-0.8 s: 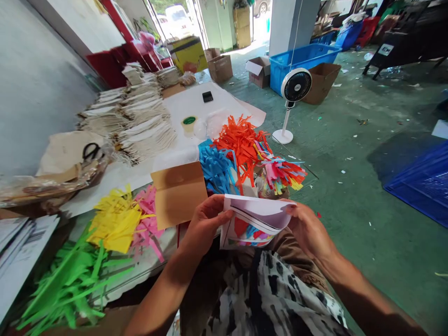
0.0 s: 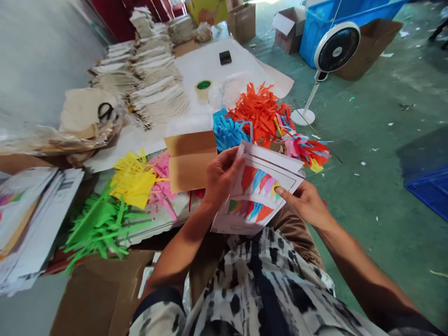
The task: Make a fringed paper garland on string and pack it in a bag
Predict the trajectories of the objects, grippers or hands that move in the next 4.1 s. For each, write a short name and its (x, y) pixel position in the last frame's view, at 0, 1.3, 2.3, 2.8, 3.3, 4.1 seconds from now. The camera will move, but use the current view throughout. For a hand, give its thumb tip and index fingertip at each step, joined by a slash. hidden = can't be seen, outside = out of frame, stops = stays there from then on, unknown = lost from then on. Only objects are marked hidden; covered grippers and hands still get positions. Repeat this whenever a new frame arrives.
printed garland packaging bag: (253, 191) (240, 193) (244, 177) (236, 175) (244, 175) (252, 166)
multicolored fringed paper garland: (305, 147) (305, 147) (303, 150) (324, 105) (289, 160) (291, 178)
left hand: (247, 159)/(244, 148) (223, 190)/(221, 186) (254, 156)/(261, 147) (272, 179)/(268, 177) (283, 177)/(277, 179) (262, 183)/(252, 188)
right hand: (275, 192)/(273, 182) (271, 196)/(262, 190) (295, 130)/(282, 125) (326, 135)/(332, 121) (302, 193)/(298, 179) (296, 197)/(286, 189)

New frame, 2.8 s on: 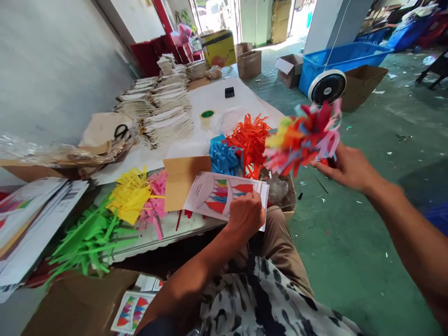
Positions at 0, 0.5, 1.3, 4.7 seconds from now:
printed garland packaging bag: (224, 198) (230, 199) (238, 191) (265, 257)
multicolored fringed paper garland: (305, 140) (276, 187) (279, 205) hidden
left hand: (257, 205)/(255, 203) (267, 203)/(263, 205) (244, 209)/(236, 212) (248, 236)/(230, 215)
right hand: (307, 167)/(313, 154) (285, 221)/(283, 206) (279, 225)/(271, 216) unknown

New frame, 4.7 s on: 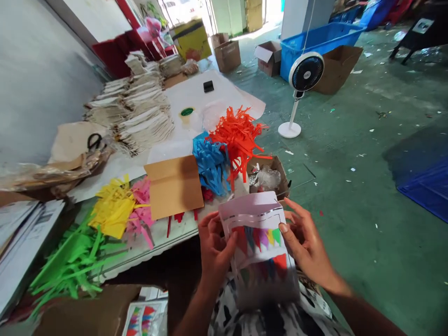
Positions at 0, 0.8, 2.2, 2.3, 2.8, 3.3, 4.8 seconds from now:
printed garland packaging bag: (258, 249) (249, 256) (243, 257) (242, 257) (242, 257) (245, 260) (244, 256)
left hand: (237, 231)/(218, 214) (227, 240)/(215, 217) (220, 232)/(214, 212) (224, 230)/(217, 210) (226, 235)/(236, 232) (239, 251)/(238, 247) (244, 247)/(225, 222)

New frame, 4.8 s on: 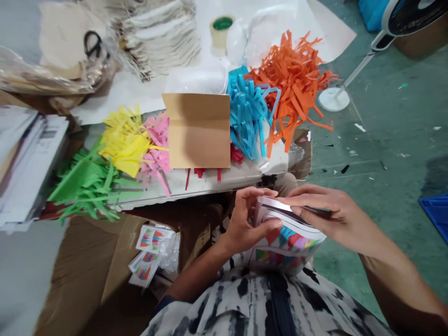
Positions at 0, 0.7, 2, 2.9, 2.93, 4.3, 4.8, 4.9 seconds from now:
printed garland packaging bag: (286, 240) (278, 240) (277, 240) (274, 239) (275, 239) (282, 247) (282, 254) (281, 254)
left hand: (282, 228)/(264, 195) (267, 225)/(264, 200) (260, 219)/(262, 213) (257, 218)/(265, 206) (256, 217)/(264, 207) (272, 225)/(271, 219) (272, 240)/(289, 230) (279, 252)/(286, 231)
right hand: (294, 211)/(277, 203) (291, 211)/(276, 206) (274, 206)/(264, 208) (284, 217)/(264, 209) (284, 218)/(264, 208) (306, 225)/(300, 215) (301, 235)/(290, 224) (300, 235)/(288, 225)

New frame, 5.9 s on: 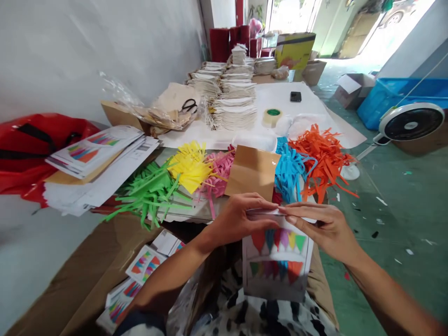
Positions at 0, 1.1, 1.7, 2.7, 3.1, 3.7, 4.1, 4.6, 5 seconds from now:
printed garland packaging bag: (277, 255) (291, 249) (301, 261) (262, 237) (248, 210) (252, 202) stops
folded brown cardboard sheet: (252, 172) (252, 172) (252, 172) (252, 172) (252, 172) (254, 159) (254, 161) stops
left hand: (280, 226)/(281, 207) (289, 236)/(297, 224) (297, 245)/(308, 233) (261, 205)/(267, 198) (251, 175)/(254, 171) (256, 165)/(257, 166) (255, 167)/(257, 168) (256, 168)/(257, 171) (259, 169)/(261, 170)
right hand: (288, 219)/(279, 211) (308, 241)/(301, 223) (315, 245)/(308, 230) (294, 184)/(283, 184) (260, 152)/(257, 146) (265, 152)/(263, 151) (267, 152)/(264, 151) stops

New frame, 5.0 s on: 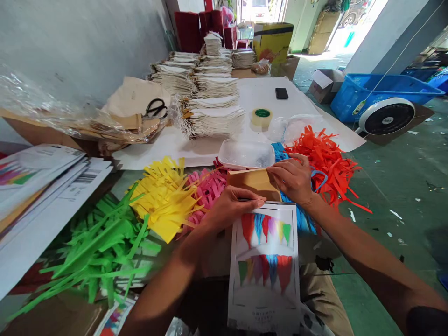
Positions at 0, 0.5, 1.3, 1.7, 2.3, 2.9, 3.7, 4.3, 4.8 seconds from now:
printed garland packaging bag: (264, 264) (260, 244) (255, 245) (254, 245) (254, 244) (280, 253) outside outside outside
folded brown cardboard sheet: (253, 183) (256, 175) (260, 180) (260, 181) (263, 181) (286, 185) (400, 280) (418, 315) (407, 302)
left hand: (266, 203)/(266, 201) (264, 188)/(250, 160) (260, 191)/(256, 172) (259, 190)/(256, 173) (259, 188)/(255, 173) (289, 207)/(280, 175) outside outside outside
right hand: (272, 172)/(267, 173) (269, 172)/(264, 170) (272, 176)/(264, 177) (274, 177)/(270, 177) (281, 177)/(279, 178) (305, 179)/(304, 177) outside outside outside

